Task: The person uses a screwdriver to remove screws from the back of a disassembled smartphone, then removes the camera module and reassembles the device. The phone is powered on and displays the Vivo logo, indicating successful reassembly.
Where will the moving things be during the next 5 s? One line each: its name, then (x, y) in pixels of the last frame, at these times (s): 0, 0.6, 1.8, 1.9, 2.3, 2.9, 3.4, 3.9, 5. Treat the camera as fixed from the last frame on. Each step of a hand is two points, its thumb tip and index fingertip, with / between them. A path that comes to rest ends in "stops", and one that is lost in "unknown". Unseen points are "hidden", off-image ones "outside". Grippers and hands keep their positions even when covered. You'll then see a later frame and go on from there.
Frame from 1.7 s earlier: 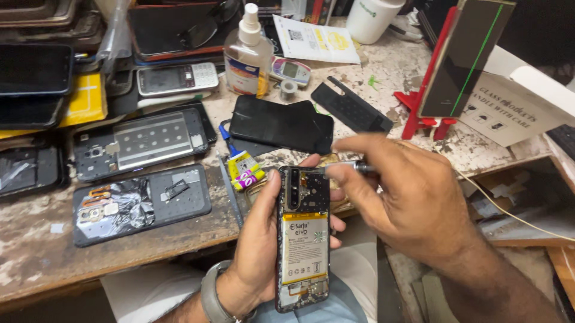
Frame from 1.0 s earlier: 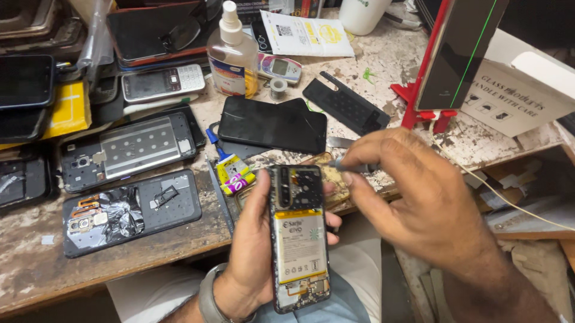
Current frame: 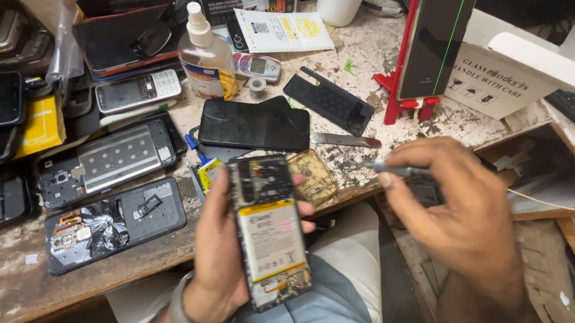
opened smartphone with exposed battery: (269, 232) (283, 240) (296, 238) (297, 239) (295, 231) (300, 232) (300, 228) (299, 228) (300, 221)
silver precision screwdriver: (397, 169) (307, 191) (318, 173) (312, 176) (323, 160) (322, 166) (324, 163) (335, 160) (355, 177)
small black motherboard cover plate: (273, 179) (289, 190) (302, 190) (304, 190) (301, 183) (308, 183) (306, 181) (305, 180) (305, 174)
oblong black camera lens cover: (246, 182) (267, 192) (285, 190) (285, 190) (283, 184) (290, 183) (288, 181) (286, 180) (281, 172)
left hand: (216, 167)/(294, 170) (237, 180)/(290, 152) (260, 177)/(305, 154) (261, 178)/(306, 157) (260, 169)/(306, 147) (266, 169)/(308, 147) (265, 168)/(306, 147) (261, 167)/(310, 155) (257, 159)/(325, 170)
right hand: (387, 178)/(394, 164) (305, 202)/(311, 187) (300, 182)/(307, 156) (302, 182)/(298, 164) (308, 179)/(320, 134) (319, 160)/(315, 145) (320, 164)/(321, 149) (332, 173)/(337, 152) (352, 185)/(358, 168)

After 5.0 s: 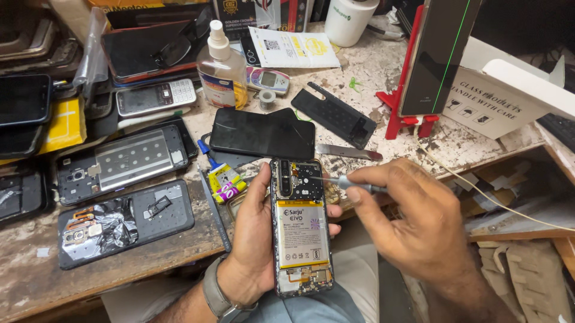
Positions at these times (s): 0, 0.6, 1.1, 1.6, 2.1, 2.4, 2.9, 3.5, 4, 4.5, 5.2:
silver precision screwdriver: (356, 185) (324, 190) (318, 189) (320, 181) (323, 176) (326, 173) (328, 170) (340, 185) (362, 182) (336, 216) (373, 201)
left hand: (262, 166)/(327, 178) (268, 168)/(325, 179) (273, 173)/(325, 184) (272, 168)/(328, 184) (270, 165)/(324, 182) (270, 163)/(324, 180) (268, 162)/(323, 183) (261, 170)/(325, 183) (263, 165)/(324, 179) stops
right hand: (353, 192)/(358, 176) (325, 202)/(328, 185) (323, 201)/(324, 183) (317, 183)/(318, 162) (322, 174)/(322, 154) (326, 185)/(328, 165) (331, 189)/(330, 173) (340, 191)/(340, 180) (367, 197)/(366, 183) (332, 224)/(338, 211) (367, 206)/(381, 192)

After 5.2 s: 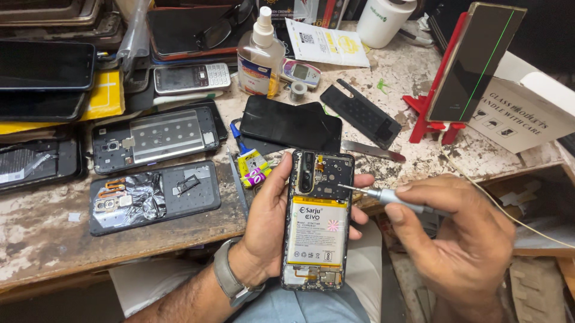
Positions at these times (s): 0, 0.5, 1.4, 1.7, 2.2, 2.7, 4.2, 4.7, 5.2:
opened smartphone with exposed battery: (318, 221) (318, 217) (320, 211) (322, 208) (322, 209) (318, 210) (308, 225) (310, 223) (310, 219)
silver precision screwdriver: (399, 199) (350, 202) (352, 188) (350, 186) (351, 184) (378, 182) (368, 200) (359, 218) (379, 197)
small black motherboard cover plate: (334, 178) (329, 173) (330, 166) (331, 163) (332, 163) (329, 165) (325, 180) (327, 177) (324, 174)
oblong black camera lens cover: (306, 172) (310, 170) (313, 164) (315, 161) (315, 161) (309, 163) (297, 177) (302, 175) (299, 171)
left hand: (285, 152)/(361, 174) (290, 155)/(353, 172) (293, 151)/(345, 170) (293, 146)/(344, 166) (293, 144)/(351, 164) (287, 145)/(353, 166) (276, 159)/(338, 168) (279, 161)/(339, 174) (275, 158)/(335, 170)
right hand: (391, 203)/(407, 190) (345, 214)/(354, 199) (333, 208)/(349, 168) (349, 189)/(349, 161) (350, 189)/(355, 168) (372, 194)/(383, 178) (339, 215)/(340, 166) (336, 206)/(339, 174) (338, 191)/(339, 175)

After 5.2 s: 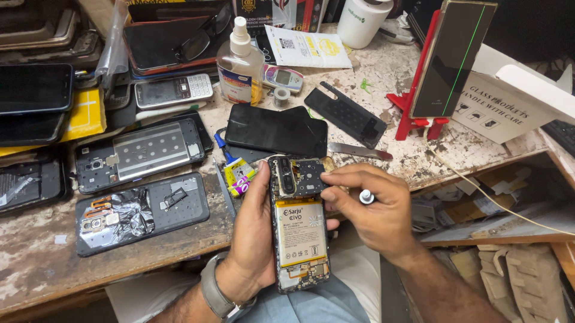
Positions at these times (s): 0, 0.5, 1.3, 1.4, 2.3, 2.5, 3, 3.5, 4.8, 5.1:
opened smartphone with exposed battery: (299, 223) (297, 225) (297, 224) (296, 225) (222, 222) (209, 225) (212, 226) (256, 230) (278, 232) (276, 229)
silver precision screwdriver: (366, 196) (364, 201) (368, 208) (370, 207) (343, 201) (334, 203) (335, 206) (334, 221) (282, 224) (349, 190)
small black motherboard cover plate: (310, 178) (307, 178) (310, 183) (312, 182) (300, 181) (292, 187) stops
oblong black camera lens cover: (286, 177) (281, 179) (279, 184) (280, 185) (199, 192) (185, 196) (191, 197) (232, 197) (252, 193) (307, 164)
left hand: (261, 165)/(321, 172) (256, 166)/(320, 172) (253, 165)/(319, 169) (252, 164)/(319, 172) (163, 179)/(236, 161) (143, 185)/(219, 162) (148, 187)/(227, 166) (204, 177)/(281, 173) (232, 185)/(282, 179) (222, 180)/(297, 172)
right hand: (326, 194)/(325, 178) (328, 193)/(331, 180) (332, 197)/(333, 188) (336, 195)/(338, 186) (327, 187)/(329, 178) (320, 190)/(322, 182) (325, 191)/(327, 183) (315, 213)/(313, 191) (288, 189)/(281, 170) (346, 165)/(341, 150)

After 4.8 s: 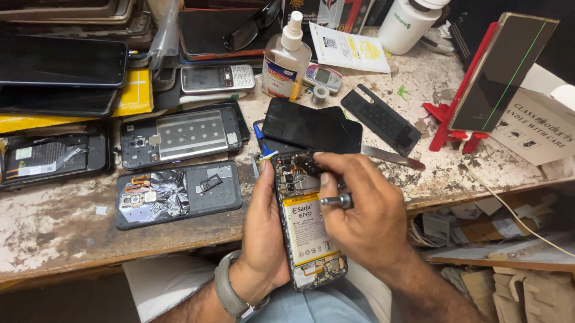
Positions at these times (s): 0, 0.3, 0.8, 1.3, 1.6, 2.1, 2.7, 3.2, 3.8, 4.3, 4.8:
opened smartphone with exposed battery: (306, 219) (306, 215) (296, 210) (292, 211) (286, 208) (297, 213) (299, 212) (299, 212) (295, 211) stops
silver precision screwdriver: (337, 201) (399, 179) (417, 184) (398, 157) (391, 153) stops
oblong black camera lens cover: (309, 165) (358, 147) (389, 169) stops
left hand: (264, 166)/(316, 166) (256, 159)/(332, 160) (243, 153)/(320, 147) (237, 152)/(315, 147) (231, 153)/(308, 145) (240, 176)/(313, 158) (249, 188)/(315, 159) (247, 205)/(314, 160) (241, 200)/(307, 158) (245, 200)/(313, 161) (249, 204)/(314, 167)
right hand: (324, 176)/(320, 154) (382, 159)/(379, 144) (408, 184)/(405, 168) (391, 163)/(390, 142) (387, 150)/(393, 135) (314, 197)/(318, 185) (318, 198)/(320, 183) stops

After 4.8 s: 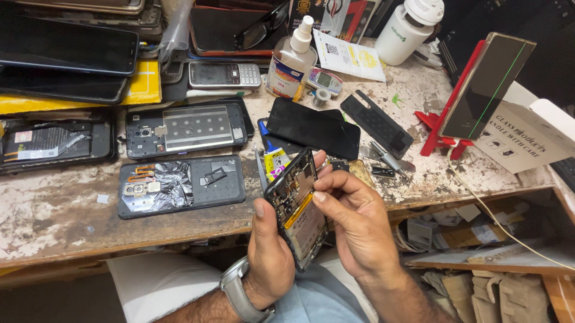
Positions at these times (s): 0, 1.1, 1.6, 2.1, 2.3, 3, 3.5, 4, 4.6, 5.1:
opened smartphone with exposed battery: (297, 208) (296, 210) (298, 213) (290, 213) (291, 218) (249, 186) (252, 187) (249, 185) (252, 189) (246, 186)
left hand: (258, 198)/(316, 167) (251, 185)/(316, 159) (263, 195)/(318, 167) (257, 186)/(314, 169) (262, 192)/(316, 175) (181, 151)/(254, 120) (189, 151)/(254, 124) (179, 145)/(258, 121) (180, 171)/(290, 150) (184, 163)/(281, 146)
right hand: (319, 198)/(322, 187) (324, 189)/(330, 164) (315, 199)/(333, 169) (302, 200)/(319, 166) (305, 206)/(328, 169) (310, 225)/(309, 209) (306, 229)/(305, 213) (298, 256)/(303, 216) (298, 252)/(309, 223) (295, 245)/(290, 222)

